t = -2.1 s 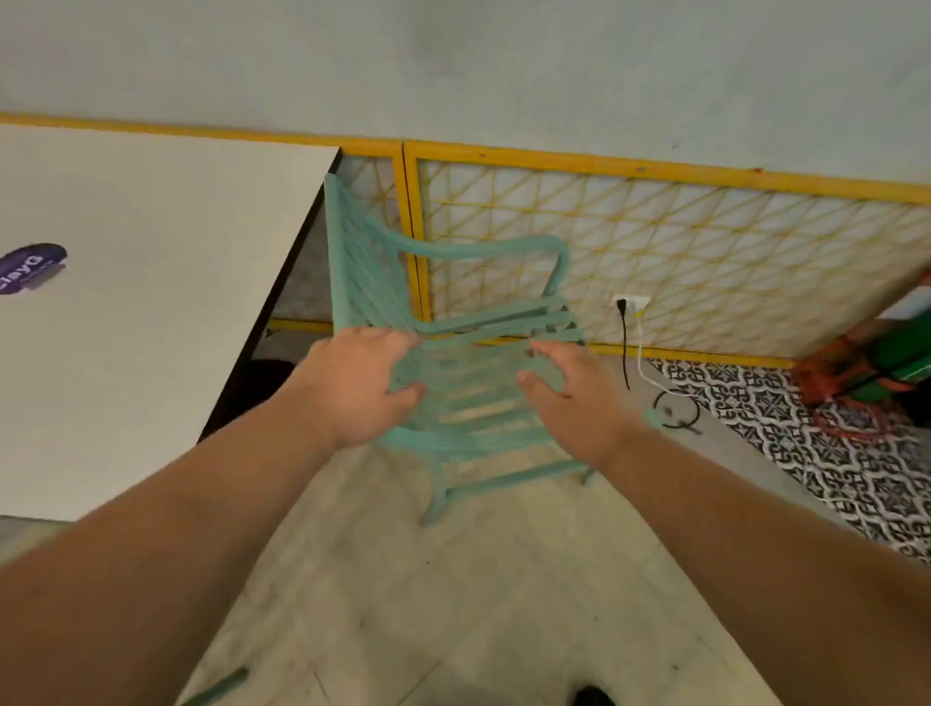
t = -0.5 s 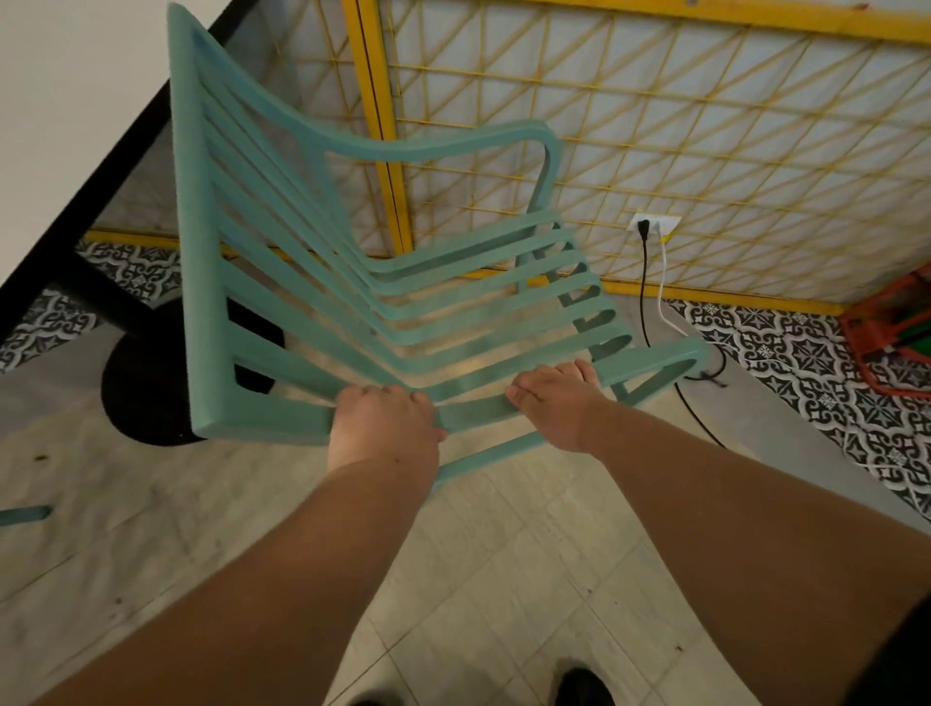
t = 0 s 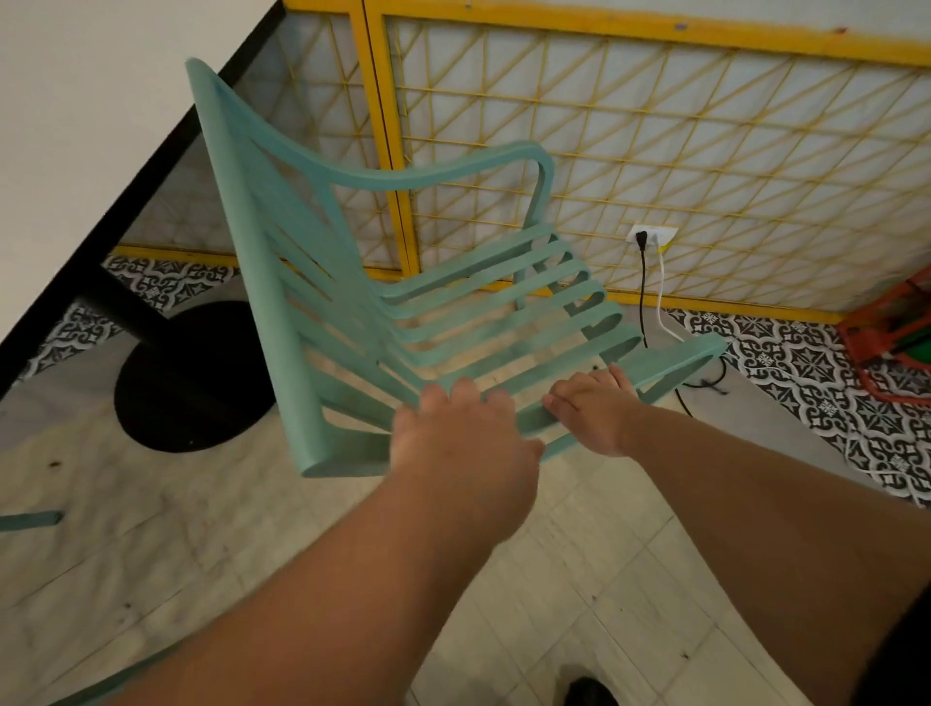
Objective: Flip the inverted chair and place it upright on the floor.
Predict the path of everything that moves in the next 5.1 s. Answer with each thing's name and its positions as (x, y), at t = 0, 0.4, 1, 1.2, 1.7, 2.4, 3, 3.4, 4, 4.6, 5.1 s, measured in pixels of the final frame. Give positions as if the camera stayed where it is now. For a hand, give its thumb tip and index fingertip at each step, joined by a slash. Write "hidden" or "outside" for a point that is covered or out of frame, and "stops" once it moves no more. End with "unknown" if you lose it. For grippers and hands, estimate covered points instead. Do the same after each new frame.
mint green slatted armchair: (444, 338) (434, 331) (406, 319) (410, 322) (454, 316) (510, 266) (466, 264) (458, 269) (413, 299) (460, 315) (438, 310)
left hand: (532, 432)/(490, 395) (362, 307)/(310, 338) (336, 283)/(286, 300) (334, 286)/(287, 299) (399, 288)/(353, 323) (469, 278)/(442, 314) (366, 197)/(320, 221) (366, 200)/(327, 222) (319, 265)/(279, 312) (434, 321)/(353, 344) (322, 333)/(237, 319)
right hand: (552, 390)/(549, 401) (551, 394)/(549, 391) (236, 372)/(298, 400) (265, 430)/(295, 400) (360, 457)/(362, 417) (427, 354)/(436, 371) (388, 294)/(412, 351) (386, 305)/(419, 360) (413, 377)/(462, 429) (530, 412)/(575, 440) (457, 340)/(500, 407)

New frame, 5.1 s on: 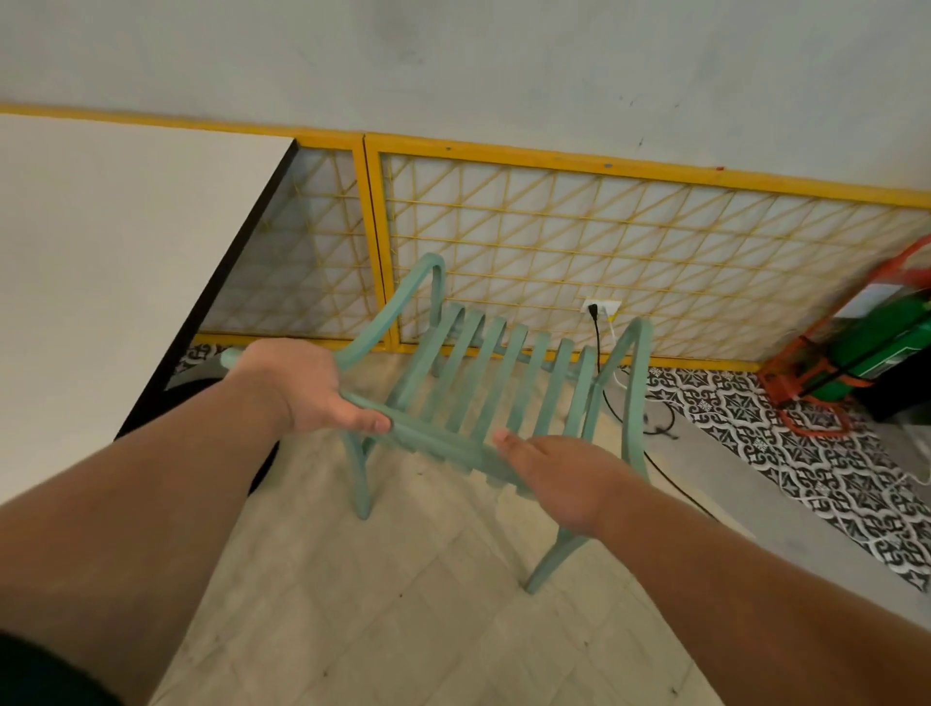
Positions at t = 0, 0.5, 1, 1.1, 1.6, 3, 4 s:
mint green slatted armchair: (473, 408) (474, 417) (485, 422) (487, 422) (493, 419) (488, 441) (553, 441)
left hand: (396, 434)/(310, 420) (422, 444)/(323, 441) (497, 468)/(388, 493) (511, 476)/(404, 506) (467, 483)/(398, 488) (511, 513)/(443, 542) (628, 524)/(566, 561)
right hand: (496, 433)/(519, 476) (506, 442)/(566, 496) (576, 432)/(624, 464) (590, 431)/(629, 461) (608, 421)/(638, 449) (524, 448)/(585, 464) (645, 401)/(686, 378)

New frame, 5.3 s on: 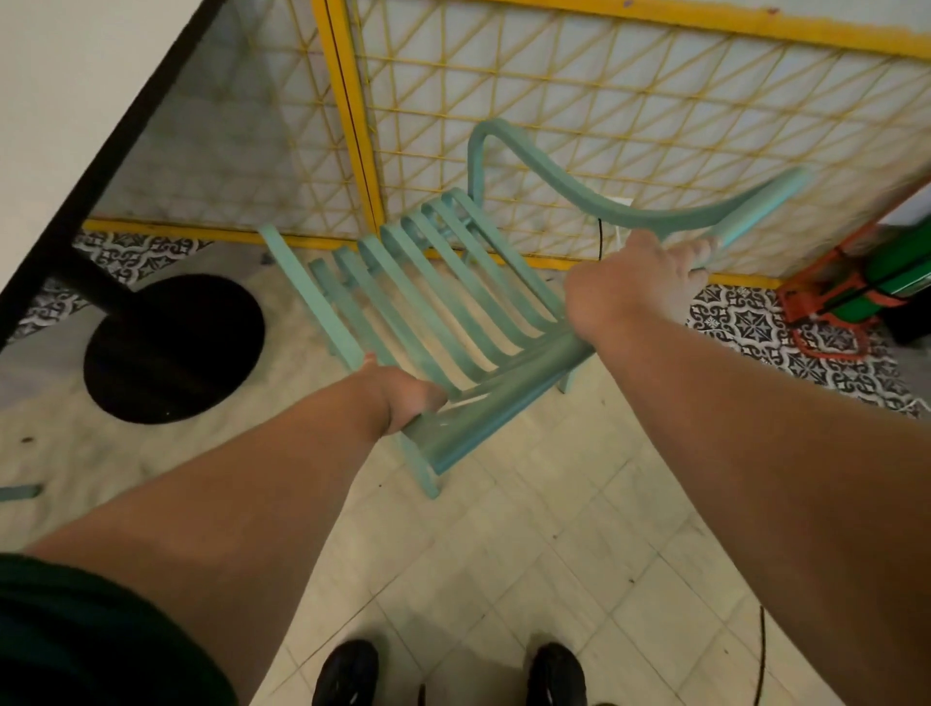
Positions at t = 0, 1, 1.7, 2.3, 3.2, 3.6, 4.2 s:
mint green slatted armchair: (480, 328) (528, 324) (522, 327) (520, 326) (512, 322) (520, 315) (525, 314)
left hand: (441, 400)/(414, 405) (522, 404)/(524, 405) (483, 388)/(437, 408) (482, 391)/(434, 407) (480, 390)/(468, 397) (491, 391)/(481, 383) (437, 383)/(370, 377)
right hand: (607, 281)/(640, 244) (686, 238)/(687, 201) (672, 226)/(670, 215) (583, 435)/(627, 421) (625, 334)/(680, 355) (637, 312)/(636, 311) (712, 295)/(739, 217)

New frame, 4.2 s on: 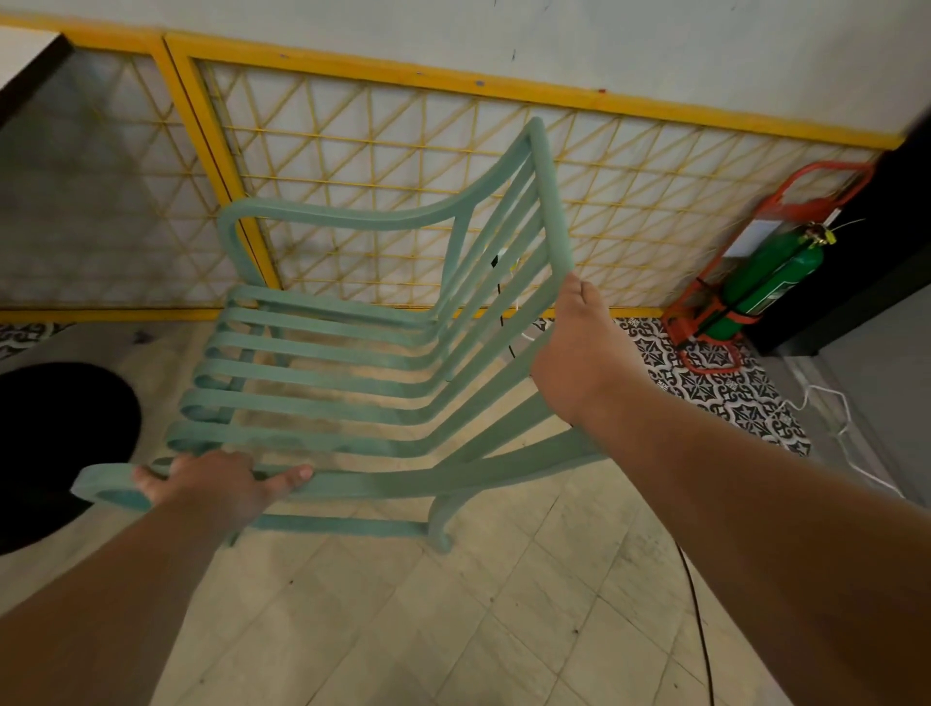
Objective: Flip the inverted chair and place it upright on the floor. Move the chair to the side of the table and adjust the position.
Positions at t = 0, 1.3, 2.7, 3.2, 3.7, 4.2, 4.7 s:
mint green slatted armchair: (400, 378) (381, 355) (183, 419) stops
left hand: (315, 465)/(243, 467) (324, 441)/(260, 478) outside unknown
right hand: (570, 343)/(583, 268) (550, 271)/(542, 204) (391, 102)/(458, 43) unknown

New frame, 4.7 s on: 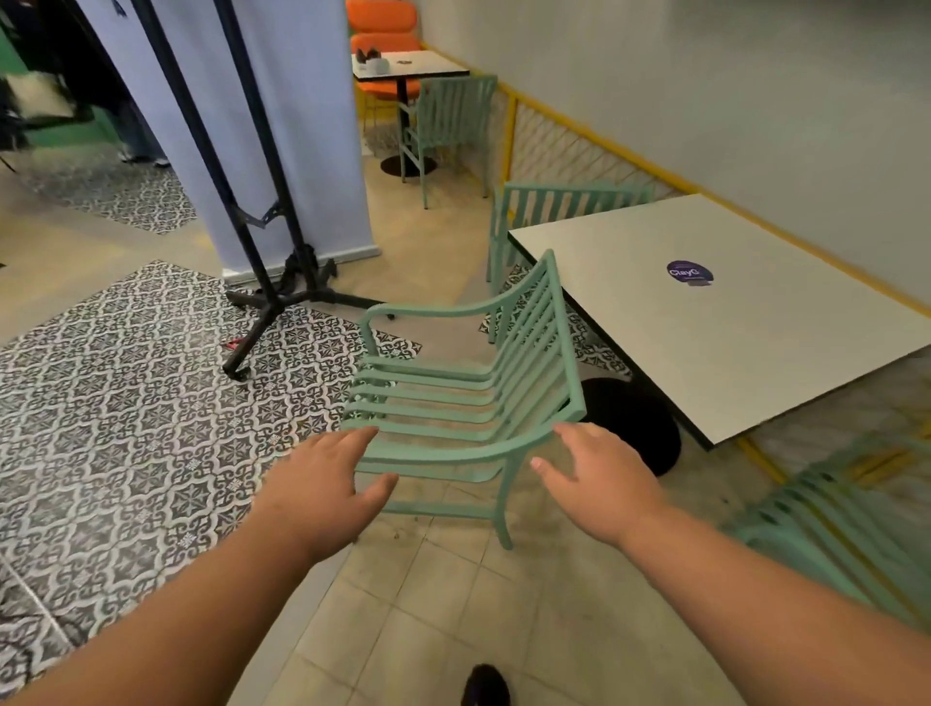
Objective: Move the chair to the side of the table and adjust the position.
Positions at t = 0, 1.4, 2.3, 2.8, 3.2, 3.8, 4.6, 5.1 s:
mint green slatted armchair: (465, 400) (452, 392) (461, 403) (453, 413) (435, 409) (425, 391) (426, 399) (424, 398)
left hand: (394, 469)/(374, 421) (501, 443)/(500, 418) (526, 476)/(520, 477) (492, 499)/(486, 500) (439, 499)/(437, 498) (439, 440)/(453, 433) (480, 436)/(491, 379) (429, 446)/(463, 394)
right hand: (535, 455)/(551, 425) (564, 388)/(568, 352) (573, 390)/(565, 360) (548, 418)/(547, 384) (494, 428)/(506, 390) (482, 379)/(508, 362) (493, 360)/(500, 382) (484, 381)/(493, 398)

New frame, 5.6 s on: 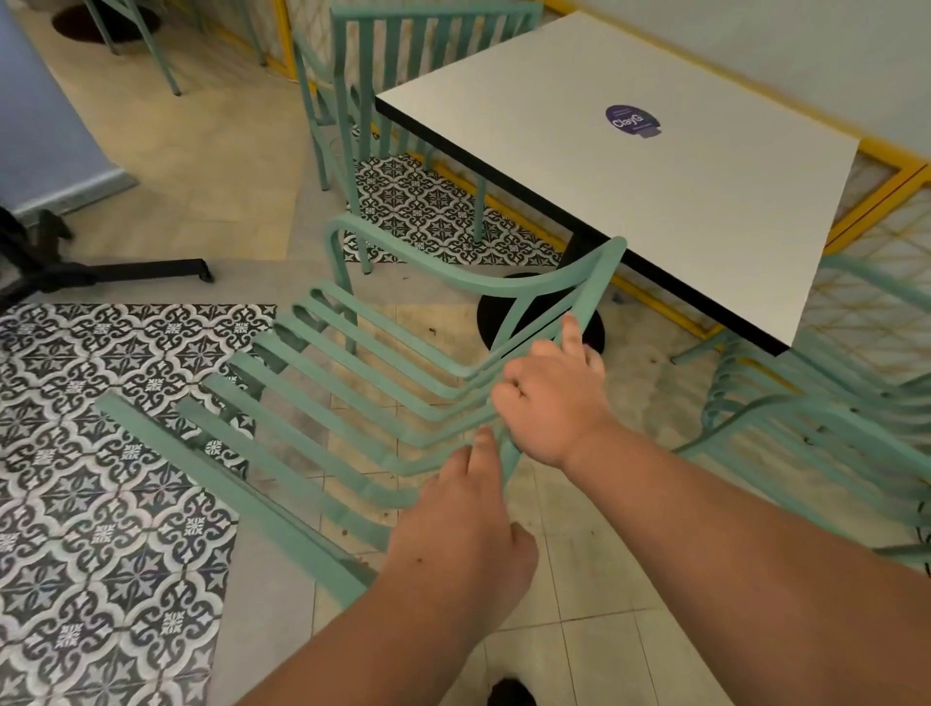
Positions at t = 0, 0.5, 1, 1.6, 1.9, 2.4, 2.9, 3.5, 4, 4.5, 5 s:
mint green slatted armchair: (400, 415) (409, 409) (404, 431) (399, 408) (379, 397) (374, 387) (385, 387) (399, 401) (398, 412) (417, 414) (412, 411)
left hand: (521, 512)/(493, 407) (489, 478)/(500, 436) (483, 491)/(496, 445) (401, 511)/(431, 462) (349, 496)/(384, 457) (379, 498)/(376, 436) (450, 432)/(443, 441) (441, 476)/(427, 482) (467, 490)/(423, 490) (373, 437)/(316, 478) (364, 441)/(302, 486)
right hand: (504, 381)/(505, 405) (532, 315)/(572, 332) (535, 329)/(582, 346) (522, 368)/(564, 396) (498, 377)/(539, 414) (507, 388)/(558, 398) (503, 395)/(568, 411) (507, 446)/(592, 463) (503, 450)/(577, 473) (511, 443)/(532, 423) (510, 458)/(551, 460)

